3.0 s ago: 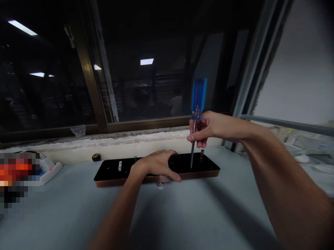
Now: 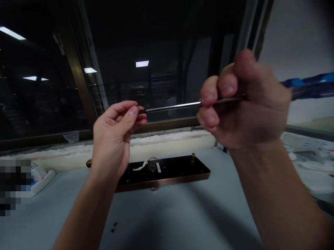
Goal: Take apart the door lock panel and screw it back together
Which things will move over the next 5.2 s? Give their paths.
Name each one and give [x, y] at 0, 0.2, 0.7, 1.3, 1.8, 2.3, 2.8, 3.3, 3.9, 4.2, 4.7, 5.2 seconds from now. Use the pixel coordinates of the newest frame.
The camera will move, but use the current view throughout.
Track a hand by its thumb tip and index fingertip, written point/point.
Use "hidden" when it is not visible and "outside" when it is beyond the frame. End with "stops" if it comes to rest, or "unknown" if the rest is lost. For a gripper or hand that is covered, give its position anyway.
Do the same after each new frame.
blue-handled screwdriver: [250, 97] [236, 102] [227, 105] [228, 109] [197, 99] [215, 104] [203, 121] [199, 124] [205, 123] [207, 122] [208, 124] [212, 115]
small black screw: [141, 112] [139, 117] [141, 119] [148, 133] [156, 141] [196, 160] [199, 169] hidden hidden hidden hidden hidden
left hand: [135, 107]/[136, 105] [133, 114]/[133, 111] [138, 122]/[138, 118] [145, 135]/[146, 131] [155, 149]/[160, 140] [177, 178]/[171, 156] [170, 189]/[167, 160] stops
right hand: [234, 52]/[236, 96] [206, 66]/[210, 102] [194, 77]/[201, 107] [190, 92]/[202, 120] [166, 119]/[172, 119] [196, 123]/[196, 125] [192, 133]/[193, 136] [196, 137]/[193, 138] [200, 140]/[200, 141] [200, 137]/[206, 141] [203, 140]/[204, 144] [199, 132]/[209, 131]

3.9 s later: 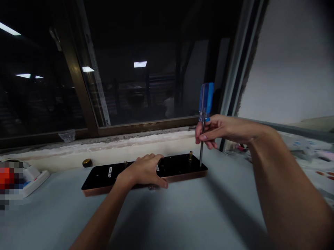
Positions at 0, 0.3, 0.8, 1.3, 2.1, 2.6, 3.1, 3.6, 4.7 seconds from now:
blue-handled screwdriver: [204, 121] [206, 120] [207, 122] [211, 113] [268, 85] [269, 85] [261, 87] [251, 88] [220, 102]
small black screw: hidden hidden hidden hidden hidden hidden hidden [147, 109] [143, 115]
left hand: [168, 189]/[165, 159] [168, 188]/[166, 159] [167, 188]/[166, 159] [168, 188]/[166, 160] [110, 216]/[114, 228] [109, 220]/[110, 235] [126, 166]/[124, 169] [140, 105]/[138, 103] [142, 114]/[143, 114]
right hand: [200, 138]/[199, 140] [199, 135]/[205, 139] [202, 138]/[203, 142] [199, 130]/[207, 130] [296, 31]/[260, 83] outside/[257, 86] [288, 34]/[254, 88] unknown

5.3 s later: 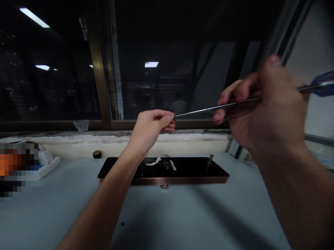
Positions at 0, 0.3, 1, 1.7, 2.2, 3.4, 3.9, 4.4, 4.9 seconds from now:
blue-handled screwdriver: [271, 97] [271, 96] [223, 119] [224, 120] [214, 119] [249, 93] [262, 88] [152, 174] [179, 200]
small black screw: [174, 117] [190, 128] [203, 158] [203, 157] hidden hidden hidden hidden hidden
left hand: [172, 116]/[176, 118] [182, 136]/[176, 122] [149, 168]/[143, 163] [147, 167]/[144, 162] [147, 168]/[144, 163] [143, 159]/[142, 149] [117, 165]/[112, 155] [115, 174]/[116, 167] [114, 169]/[115, 166]
right hand: [265, 62]/[244, 103] [244, 83]/[247, 103] [205, 119]/[213, 132] [199, 131]/[210, 137] [199, 136]/[211, 132] [219, 107]/[225, 106] [226, 99]/[221, 104] [134, 186]/[137, 203] [155, 205]/[150, 220]

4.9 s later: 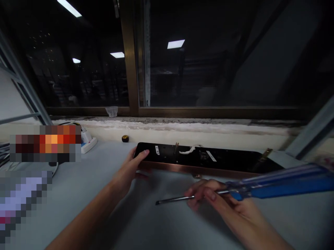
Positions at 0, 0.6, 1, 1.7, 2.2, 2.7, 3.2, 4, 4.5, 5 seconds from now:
blue-handled screwdriver: [235, 191] [272, 175] [276, 175] [281, 174] [285, 191] [282, 188] [266, 175] [245, 188] [248, 173] [152, 102]
small black screw: [157, 203] [170, 193] [176, 188] [172, 183] [170, 184] [171, 183] [169, 193] [165, 215] [166, 208] [135, 163]
left hand: [148, 151]/[146, 149] [179, 185]/[177, 173] [184, 197]/[186, 192] [177, 180]/[175, 182] [176, 178]/[174, 181] [176, 181]/[174, 183] [188, 189]/[184, 193] [148, 143]/[151, 147] [142, 156]/[141, 152] [141, 158]/[141, 154]
right hand: [202, 190]/[194, 203] [260, 173]/[256, 181] [251, 172]/[246, 180] [255, 171]/[251, 178] [257, 182]/[245, 187] [254, 184]/[242, 186] [241, 173]/[232, 178] [223, 187]/[215, 196] [227, 172]/[220, 182] [128, 113]/[139, 125]

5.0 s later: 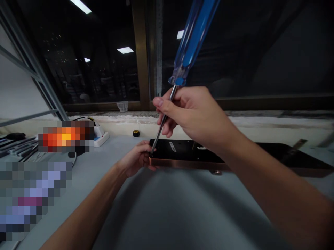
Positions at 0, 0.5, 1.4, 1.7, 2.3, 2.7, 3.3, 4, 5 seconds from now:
blue-handled screwdriver: [176, 83] [178, 84] [157, 85] [155, 85] [150, 86] [155, 83] [153, 84] [199, 100] [208, 94]
right hand: [148, 98]/[159, 112] [150, 101]/[160, 113] [144, 118]/[156, 122] [147, 123]/[145, 119] [143, 129]/[143, 124] [143, 126]/[158, 127] [141, 126]/[155, 132] [152, 131]/[146, 132] [159, 127]/[156, 129]

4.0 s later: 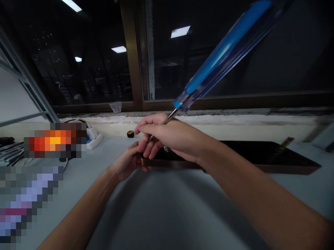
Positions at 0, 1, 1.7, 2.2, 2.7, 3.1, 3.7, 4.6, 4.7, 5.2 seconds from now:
blue-handled screwdriver: [185, 101] [194, 96] [196, 99] [200, 94] [200, 95] [203, 94] [202, 92] [164, 84] [141, 84] [148, 84]
left hand: [146, 146]/[149, 149] [147, 149]/[150, 148] [147, 149]/[150, 147] [146, 153]/[151, 146] [144, 156]/[150, 147] [144, 156]/[151, 147] [144, 157]/[150, 145] [143, 157]/[148, 147] [142, 157]/[146, 149] [144, 153]/[149, 145]
right hand: [140, 134]/[134, 135] [148, 130]/[144, 132] [152, 130]/[146, 134] [153, 129]/[149, 132] [154, 129]/[148, 133] [152, 125]/[146, 129] [153, 123]/[147, 125] [134, 126]/[138, 130] [134, 127]/[135, 129] [143, 128]/[139, 132]

